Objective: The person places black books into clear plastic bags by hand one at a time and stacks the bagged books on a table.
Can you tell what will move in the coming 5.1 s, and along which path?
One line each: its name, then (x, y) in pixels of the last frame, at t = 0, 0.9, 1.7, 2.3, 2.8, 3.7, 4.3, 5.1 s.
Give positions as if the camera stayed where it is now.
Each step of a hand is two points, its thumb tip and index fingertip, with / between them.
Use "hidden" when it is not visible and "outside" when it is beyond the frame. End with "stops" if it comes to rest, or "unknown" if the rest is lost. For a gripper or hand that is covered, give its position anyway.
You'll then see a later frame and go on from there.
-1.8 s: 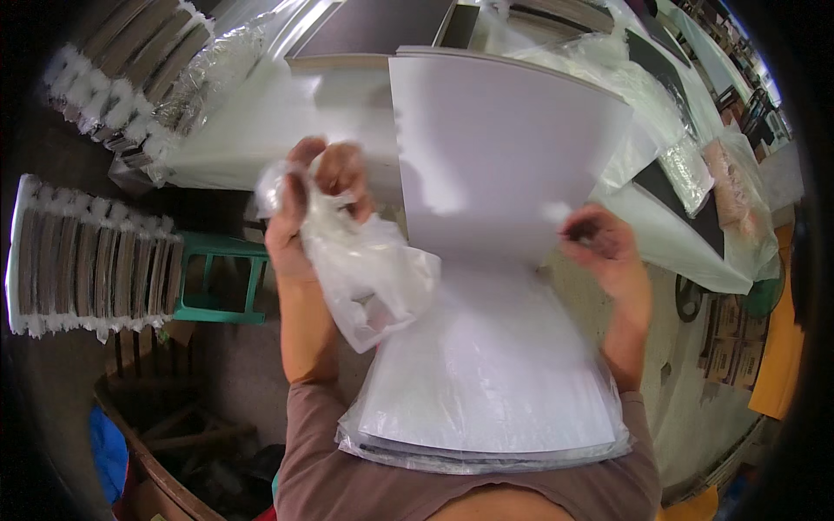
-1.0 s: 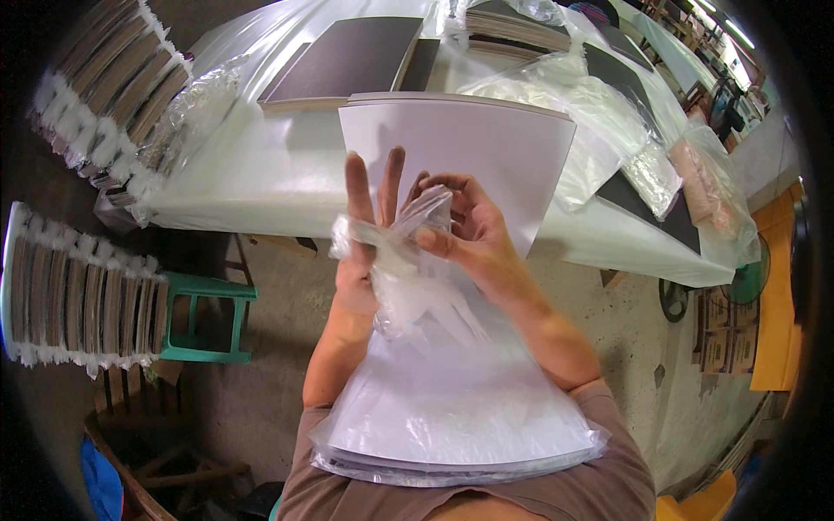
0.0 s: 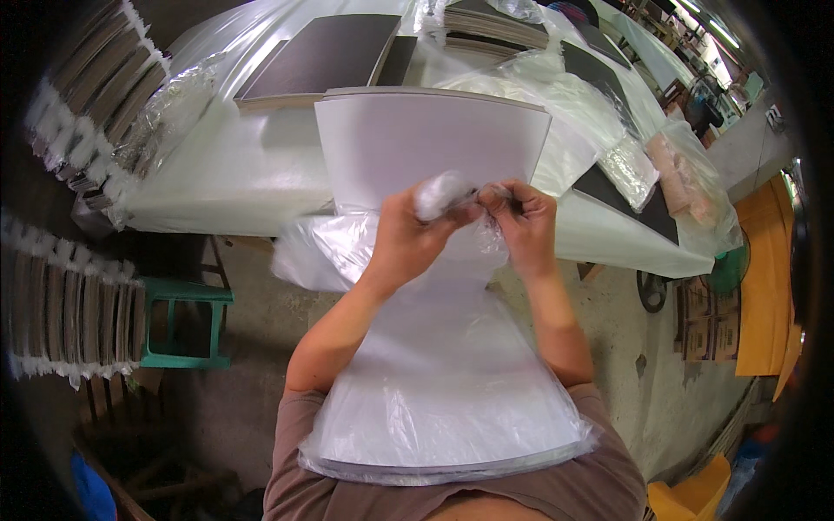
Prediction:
bunch of clear plastic bags: (341, 245) (332, 270) (342, 269) (308, 242) (317, 200) (331, 290) (343, 279) (322, 282)
thin black-and-white book: (430, 156) (430, 156) (430, 156) (430, 156) (433, 188) (428, 216) (434, 389) (449, 380)
clear plastic bag: (469, 237) (470, 251) (472, 288) (440, 234) (440, 131) (428, 209) (440, 396) (451, 387)
left hand: (472, 215)/(465, 189) (352, 305)/(371, 286) (350, 247)/(366, 246) (341, 258)/(354, 227) (309, 136)/(312, 102) (333, 235)/(336, 220) (347, 266)/(361, 280) (255, 236)/(316, 203)
right hand: (482, 192)/(479, 194) (609, 171)/(588, 170) (526, 243)/(521, 212) (542, 222)/(527, 222) (553, 157)/(551, 118) (542, 245)/(534, 227) (488, 290)/(487, 276) (530, 283)/(529, 273)

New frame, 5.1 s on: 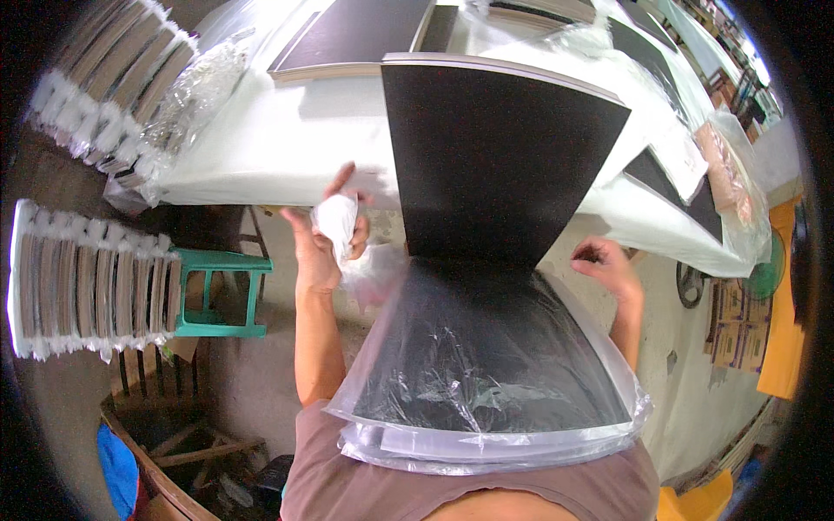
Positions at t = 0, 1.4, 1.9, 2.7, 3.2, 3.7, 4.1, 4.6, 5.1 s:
bunch of clear plastic bags: (358, 258) (486, 199) (487, 209) (477, 211) (486, 210) (477, 215) (474, 203) (479, 200) (484, 199)
left hand: (287, 212)/(352, 176) (497, 181)/(498, 163) (481, 177)/(485, 168) (440, 162)/(484, 154) (484, 187)/(488, 180) (506, 190)/(506, 179) (461, 166)/(471, 161) (477, 168)/(485, 167) (482, 174)/(484, 163)
right hand: (572, 267)/(573, 256) (507, 155)/(521, 133) (518, 155)/(530, 126) (486, 178)/(499, 158) (552, 143)/(552, 137) (515, 175)/(503, 147) (529, 155)/(560, 112) (526, 167)/(554, 129) (521, 158)/(539, 118)

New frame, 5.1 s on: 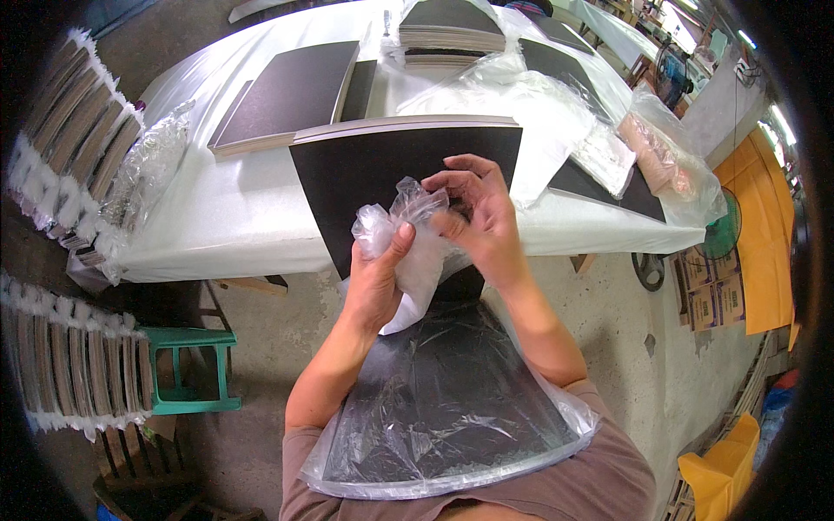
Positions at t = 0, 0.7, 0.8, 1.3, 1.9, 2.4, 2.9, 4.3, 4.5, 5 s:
bunch of clear plastic bags: (410, 247) (278, 300) (245, 324) (382, 262) (378, 241) (367, 247) (365, 318) (313, 293) (272, 291) (299, 277)
clear plastic bag: hidden (432, 233) (426, 240) (443, 282) (422, 279) (414, 280) (458, 273) (458, 241) (357, 289) (399, 222)
left hand: (405, 226)/(407, 214) (205, 281)/(195, 283) (193, 303)/(174, 305) (449, 242)/(436, 214) (410, 219)/(404, 211) (413, 215)/(407, 217) (381, 366)/(392, 331) (309, 281)/(320, 261) (252, 286)/(259, 247) (289, 232)/(278, 190)
right hand: (437, 203)/(449, 163) (532, 173)/(542, 142) (529, 182)/(537, 150) (458, 221)/(459, 218) (438, 218)/(436, 208) (436, 222)/(435, 191) (539, 168)/(535, 146) (498, 252)/(472, 208) (478, 340)/(428, 280) (514, 232)/(522, 154)

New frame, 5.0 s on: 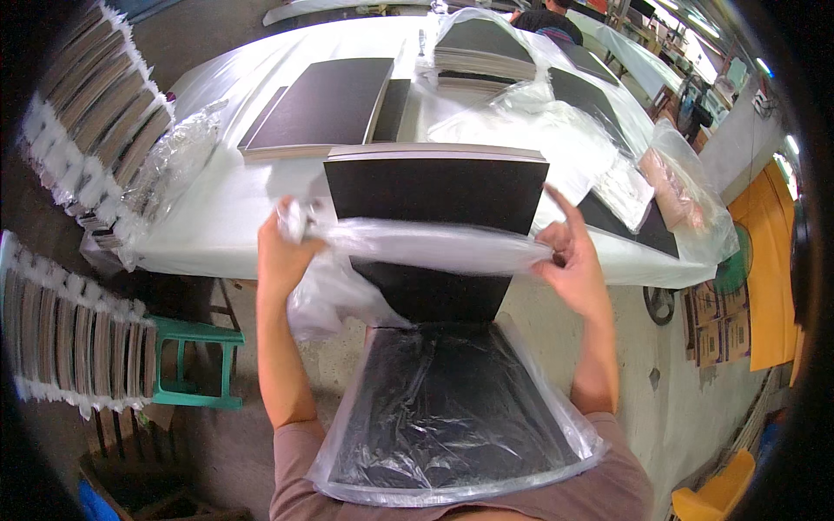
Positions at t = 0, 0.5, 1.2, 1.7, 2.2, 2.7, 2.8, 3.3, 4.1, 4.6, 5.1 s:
bunch of clear plastic bags: (323, 287) (284, 287) (340, 336) (339, 315) (375, 282) (338, 299) (294, 296) (329, 318) (384, 348) (292, 300) (334, 341)
thin black-and-white book: (434, 215) (441, 255) (436, 259) (438, 415) stops
clear plastic bag: (430, 245) (443, 239) (436, 257) (445, 421) stops
clear plastic bag: hidden hidden hidden hidden hidden (455, 242) (452, 254) (450, 286) (495, 308) (415, 348) (452, 344)
left hand: (318, 242)/(310, 200) (316, 230)/(312, 208) (341, 288)/(342, 274) (349, 319)/(347, 317) (315, 235)/(337, 169) (237, 260)/(252, 270) (191, 277)/(203, 283) (470, 259)/(457, 227) (391, 390)/(410, 346) (279, 293)/(332, 273) (332, 337)/(363, 296)
right hand: (536, 263)/(551, 188) (557, 234)/(553, 201) (537, 292)/(531, 272) (505, 314)/(507, 307) (410, 294)/(414, 223) (499, 201)/(504, 180) (523, 202)/(529, 180) (477, 239)/(478, 234) (571, 192)/(555, 207) (506, 353)/(484, 321) (464, 367)/(450, 342)

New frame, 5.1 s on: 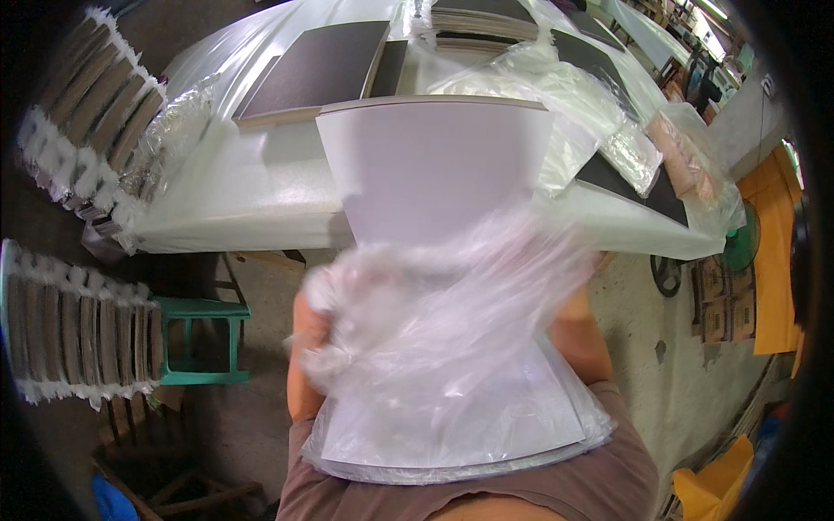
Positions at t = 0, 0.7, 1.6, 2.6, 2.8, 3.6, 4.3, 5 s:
bunch of clear plastic bags: (332, 306) (332, 263) (321, 277) (313, 278) (361, 254) (382, 277) (334, 240) (431, 254)
thin black-and-white book: (437, 180) (437, 180) (436, 229) (449, 389) stops
clear plastic bag: (456, 306) (427, 199) (435, 205) (454, 393) stops
clear plastic bag: hidden hidden hidden hidden hidden (428, 209) (483, 206) (484, 270)
left hand: (328, 301)/(362, 258) (325, 216)/(314, 175) (331, 206)/(337, 191) (260, 230)/(293, 181) (300, 208)/(327, 133) (290, 219)/(316, 250) (497, 223)/(473, 169) (487, 257)/(478, 214)
right hand: (469, 331)/(454, 305) (543, 203)/(544, 160) (591, 200)/(566, 168) (510, 272)/(508, 258) (415, 267)/(414, 209) (470, 176)/(473, 149) (506, 191)/(503, 179) (517, 171)/(503, 197)

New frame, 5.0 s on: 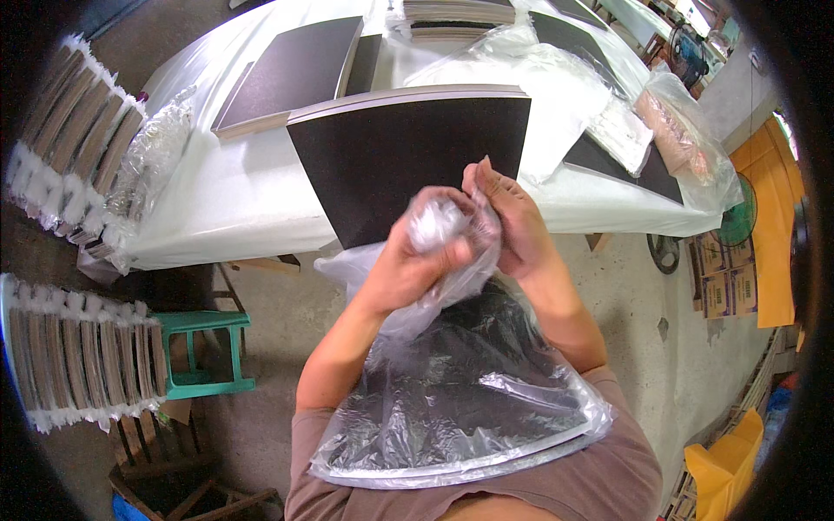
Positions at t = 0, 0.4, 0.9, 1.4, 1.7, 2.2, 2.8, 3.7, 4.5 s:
bunch of clear plastic bags: (410, 254) (286, 283) (362, 301) (335, 282) (293, 277) (318, 264) (298, 263) hidden (362, 283)
thin black-and-white book: (410, 167) (410, 167) (410, 167) (410, 167) (410, 167) (410, 167) (415, 221) (431, 269) (447, 359)
clear plastic bag: (467, 267) (446, 257) (453, 232) (456, 239) (385, 252) (416, 192) (416, 196) (431, 269) (450, 367)
left hand: (468, 253)/(457, 209) (305, 308)/(318, 272) (336, 288)/(355, 252) (337, 276)/(349, 256) (256, 276)/(296, 208) (306, 202)/(292, 165) (292, 211)/(285, 188) (355, 304)/(354, 298) (381, 291)/(372, 276)
right hand: (495, 161)/(482, 190) (592, 142)/(570, 150) (539, 259)/(495, 228) (573, 183)/(537, 186) (491, 216)/(476, 225) (530, 182)/(529, 160) (550, 156)/(551, 130) (507, 270)/(505, 249) (485, 270)/(487, 259)

